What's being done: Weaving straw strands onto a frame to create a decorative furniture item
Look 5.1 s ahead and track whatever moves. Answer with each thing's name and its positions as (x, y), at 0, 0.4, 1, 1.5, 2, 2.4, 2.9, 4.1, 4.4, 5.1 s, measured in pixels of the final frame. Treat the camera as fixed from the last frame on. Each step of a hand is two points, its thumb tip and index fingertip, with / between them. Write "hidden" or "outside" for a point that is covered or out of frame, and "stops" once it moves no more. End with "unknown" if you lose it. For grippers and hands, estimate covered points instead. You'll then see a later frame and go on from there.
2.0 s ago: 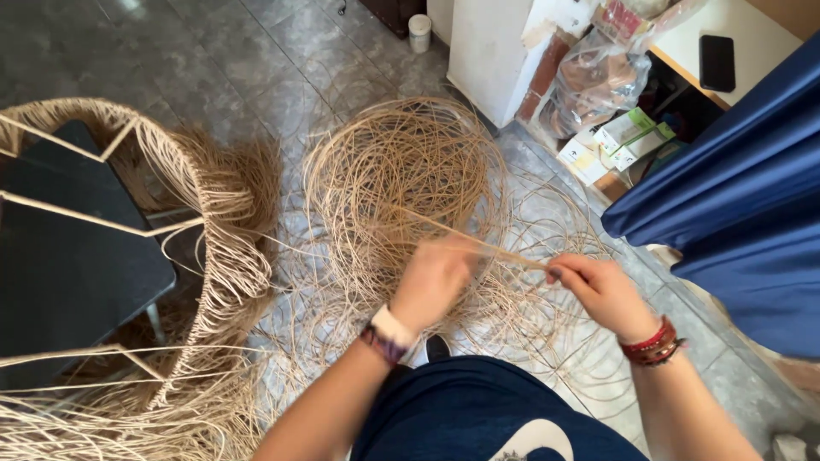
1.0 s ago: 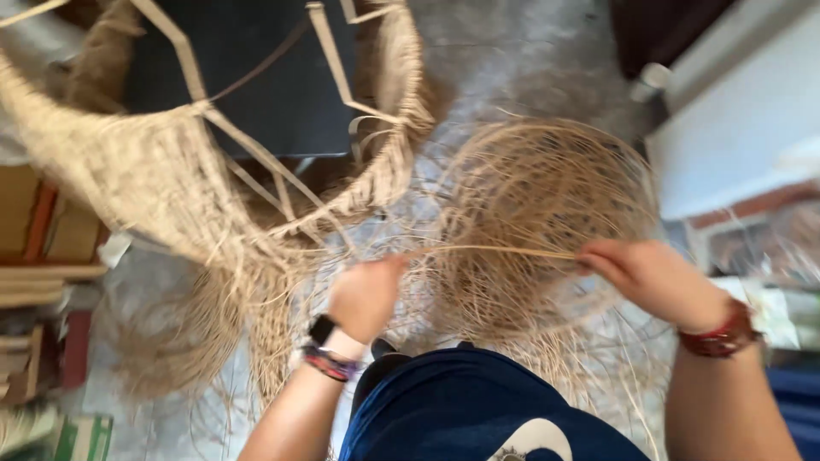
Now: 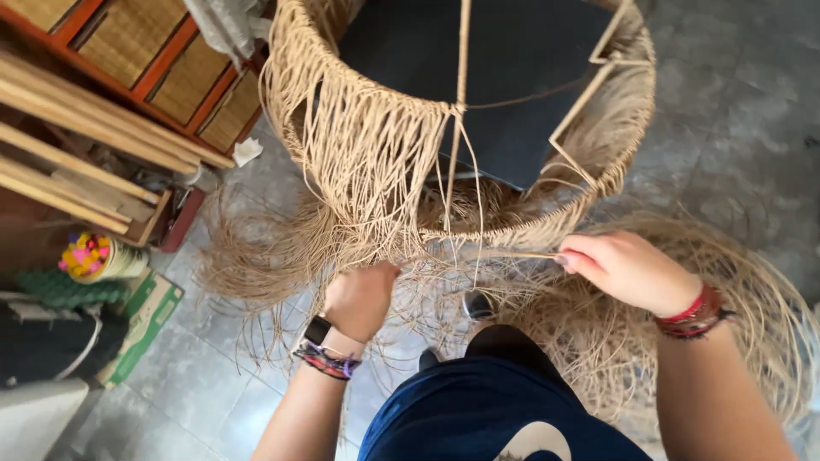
single straw strand: (487, 254) (474, 207) (484, 208) (469, 183) (465, 180) (495, 196) (436, 94) (417, 97) (457, 126) (470, 147)
left hand: (408, 269)/(399, 273) (415, 243)/(410, 259) (465, 223)/(455, 222) (420, 210)/(426, 203) (411, 198)/(419, 193) (485, 199)/(463, 162) (477, 162)/(464, 121) (461, 161)/(454, 153) (459, 156)/(456, 163) (480, 181)/(481, 188)
right hand: (565, 260)/(549, 252) (537, 186)/(525, 190) (500, 189)/(491, 200) (526, 158)/(519, 172) (528, 165)/(509, 170) (531, 155)/(517, 161) (464, 90)/(453, 82) (453, 93)/(443, 103) (463, 109)/(439, 89) (488, 168)/(466, 163)

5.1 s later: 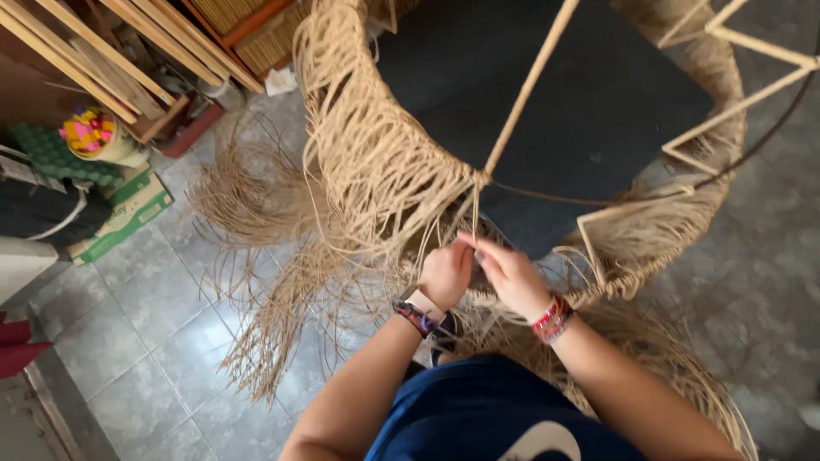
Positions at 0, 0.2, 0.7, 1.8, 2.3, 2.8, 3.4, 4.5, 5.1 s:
single straw strand: (474, 220) (473, 226) (473, 229) (473, 224) (470, 219) (468, 224) (468, 237) (464, 225) (461, 221)
left hand: (471, 256)/(469, 263) (468, 273)/(467, 276) (467, 281)/(468, 283) (471, 251)/(474, 239) (469, 272)/(472, 270) (475, 285)/(478, 300) (472, 301)/(480, 305) (470, 279)/(477, 271) (471, 296)/(471, 317)
right hand: (479, 258)/(460, 241) (481, 250)/(462, 233) (486, 245)/(464, 233) (483, 230)/(477, 229) (474, 232)/(471, 231) (474, 227)/(470, 228) (468, 226)/(461, 226) stops

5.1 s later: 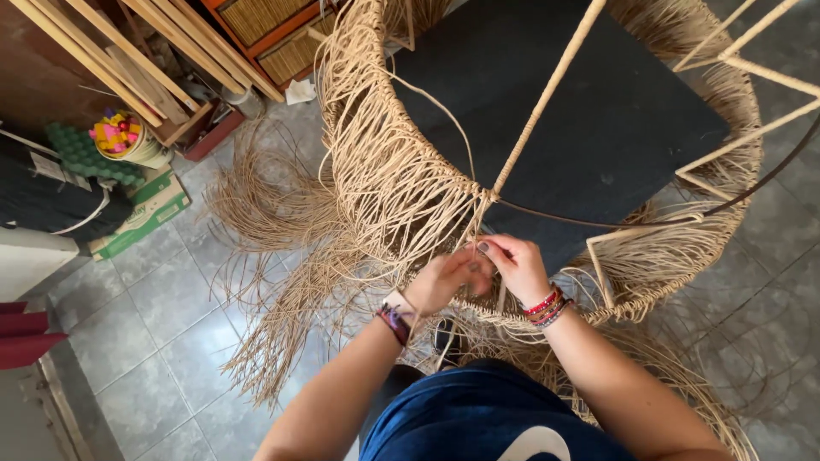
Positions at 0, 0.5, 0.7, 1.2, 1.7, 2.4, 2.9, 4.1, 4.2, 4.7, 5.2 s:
single straw strand: (471, 237) (473, 243) (469, 248) (464, 253) (474, 228) (481, 182) (468, 247) hidden hidden hidden hidden
left hand: (479, 312)/(478, 334) (463, 311)/(451, 308) (466, 308)/(470, 305) (472, 264)/(463, 263) (483, 185)/(479, 187) (474, 125)/(475, 130) (467, 266)/(478, 277) (422, 230)/(413, 225) (421, 230)/(426, 216) (499, 204)/(485, 176) (462, 216)/(433, 174)
right hand: (478, 244)/(472, 239) (479, 245)/(473, 241) (474, 247)/(469, 242) (475, 248)/(466, 248) (498, 248)/(485, 247) (494, 268)/(482, 269) (474, 291)/(470, 295) (553, 223)/(564, 223) (566, 224)/(576, 225) (561, 230)/(580, 234) (560, 232)/(583, 238)

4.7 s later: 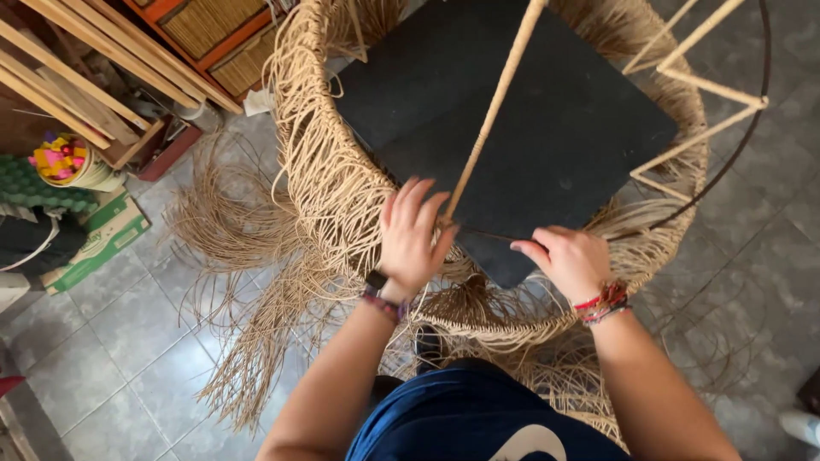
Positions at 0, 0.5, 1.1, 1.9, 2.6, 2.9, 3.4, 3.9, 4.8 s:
round wire frame woven with straw: (500, 143) (495, 144) (533, 170) stops
long bundle of straw fringe: (356, 211) (356, 211) (356, 211) (357, 197) (377, 205) (363, 217) (331, 233) (288, 284) (199, 390)
left hand: (455, 225)/(439, 198) (423, 235)/(388, 197) (395, 277)/(348, 239) (306, 154)/(292, 119) (347, 226)/(356, 175) (338, 267)/(348, 229) (323, 284)/(284, 230) (286, 356)/(285, 353) outside/(158, 425)
right hand: (518, 248)/(538, 250) (519, 249)/(541, 253) (493, 274)/(495, 268) (389, 243)/(418, 225) (373, 254)/(391, 239) (322, 244)/(350, 236) (298, 269)/(320, 248) (264, 262)/(278, 258) (105, 426)/(127, 412)

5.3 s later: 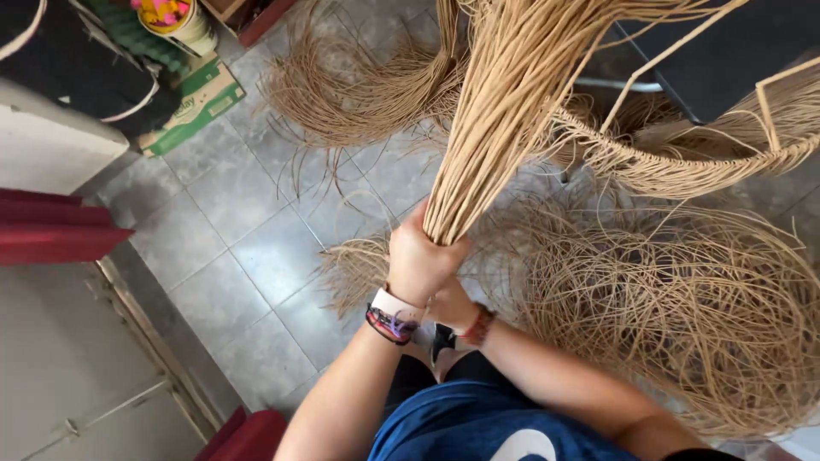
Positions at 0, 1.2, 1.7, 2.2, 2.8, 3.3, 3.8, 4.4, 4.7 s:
round wire frame woven with straw: (666, 64) (666, 64) (666, 64) (666, 64) (666, 64) (666, 64) outside outside outside
long bundle of straw fringe: (468, 179) (382, 228) (310, 153) (375, 26) outside stops
left hand: (466, 237)/(449, 213) (255, 250)/(240, 232) (126, 132)/(131, 124) outside (476, 20)/(492, 0) outside outside outside outside
right hand: (407, 303)/(408, 237) (328, 224)/(329, 212) (291, 123)/(280, 129) (282, 49)/(278, 57) (492, 28)/(485, 30) outside outside outside outside

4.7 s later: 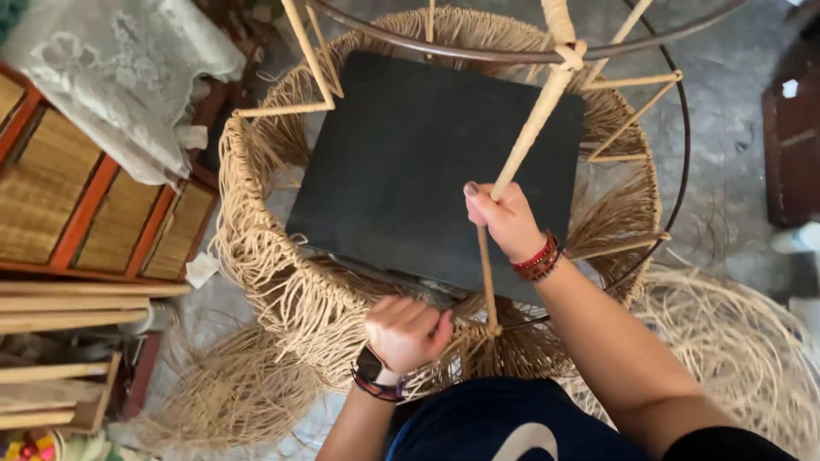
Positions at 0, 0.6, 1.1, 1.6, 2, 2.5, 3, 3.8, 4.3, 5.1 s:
round wire frame woven with straw: (442, 179) (394, 159) (396, 151) (396, 149) (406, 158) (429, 178) (451, 206) (462, 201) (461, 191) (444, 173)
left hand: (447, 312)/(425, 333) (339, 270)/(314, 284) (320, 228)/(298, 241) (328, 231)/(307, 241) (326, 229)/(317, 235) (428, 291)/(417, 283) (367, 294)/(382, 284) (366, 262)/(378, 260) (364, 264)/(379, 266) (377, 264)/(389, 272)
right hand: (465, 182)/(479, 220) (416, 157)/(414, 201) (397, 145)/(394, 184) (417, 204)/(418, 181) (496, 300)/(507, 293) (515, 298)/(517, 285) (544, 292)/(548, 278) (535, 287)/(550, 277) (533, 292)/(547, 284) (528, 277)/(541, 281)

